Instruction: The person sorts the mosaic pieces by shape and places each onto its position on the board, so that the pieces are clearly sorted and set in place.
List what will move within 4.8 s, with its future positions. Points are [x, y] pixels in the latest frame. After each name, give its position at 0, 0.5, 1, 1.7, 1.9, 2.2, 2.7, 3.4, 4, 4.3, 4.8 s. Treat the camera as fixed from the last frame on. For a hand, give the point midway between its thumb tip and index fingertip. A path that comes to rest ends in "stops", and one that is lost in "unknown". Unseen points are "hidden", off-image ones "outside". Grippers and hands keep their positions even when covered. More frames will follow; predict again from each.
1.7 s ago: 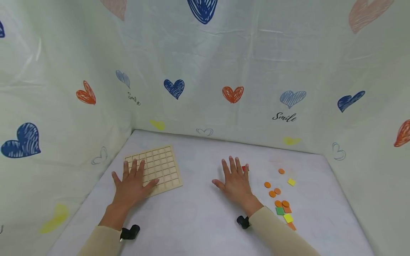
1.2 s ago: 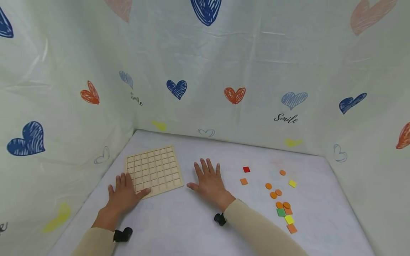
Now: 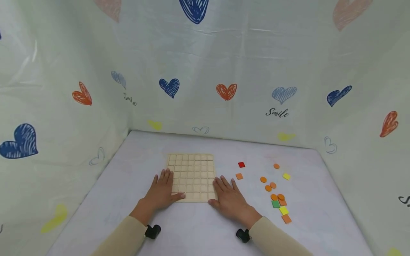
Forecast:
wooden grid board: [191, 177] [206, 180] stops
left hand: [174, 185] [189, 187] [184, 184] [181, 181] stops
right hand: [210, 193] [224, 199] unknown

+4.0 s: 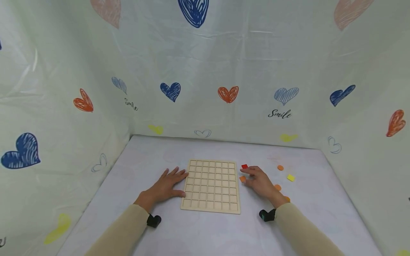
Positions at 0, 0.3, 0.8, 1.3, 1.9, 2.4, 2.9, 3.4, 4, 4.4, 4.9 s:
orange square tile: [243, 179] [243, 179] [243, 179] [243, 175] [228, 165] [213, 165] [204, 169] [197, 173] [193, 177] [191, 179] [191, 181]
right hand: [242, 177] [243, 179] [244, 180] [243, 176] [228, 166] [212, 167] [202, 170] [195, 175] [192, 178] [190, 181] [189, 181]

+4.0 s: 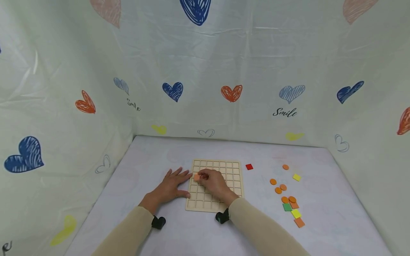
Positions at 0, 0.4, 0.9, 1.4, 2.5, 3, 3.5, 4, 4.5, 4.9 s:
right hand: [196, 178] [194, 181] [193, 182] [193, 182] [205, 170] [231, 165] [253, 161] [251, 167] stops

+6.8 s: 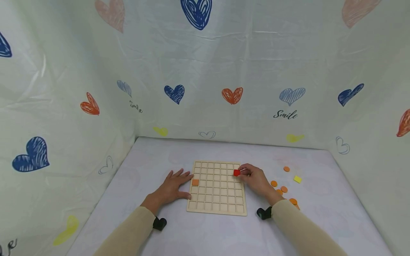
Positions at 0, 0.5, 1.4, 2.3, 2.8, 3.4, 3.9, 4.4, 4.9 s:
red square tile: [236, 173] [225, 175] [217, 177] [206, 180] [203, 182] stops
right hand: [237, 175] [225, 178] [216, 179] [204, 182] stops

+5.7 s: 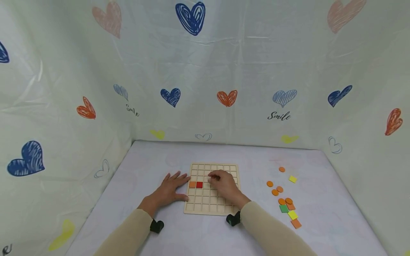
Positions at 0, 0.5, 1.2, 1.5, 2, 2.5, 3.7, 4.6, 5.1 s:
orange square tile: [296, 223] [296, 223] [296, 223] [296, 223] [296, 223] [299, 215] [302, 202] [305, 199] [304, 197]
right hand: [206, 180] [220, 181] [259, 188] [275, 197] [290, 220] [294, 216] [305, 205] [308, 201] [307, 199]

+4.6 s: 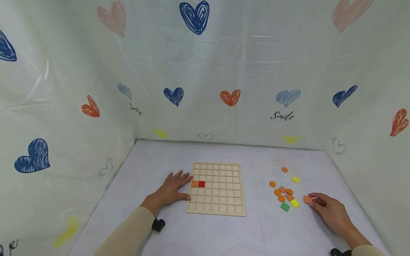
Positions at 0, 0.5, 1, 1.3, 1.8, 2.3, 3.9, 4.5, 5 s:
orange square tile: [307, 200] [307, 198] [297, 190] [289, 187] [280, 184] [273, 184] [247, 181] [234, 181] [230, 181]
right hand: [311, 201] [310, 199] [299, 192] [292, 190] [282, 186] [275, 186] [248, 183] [235, 184] [230, 183]

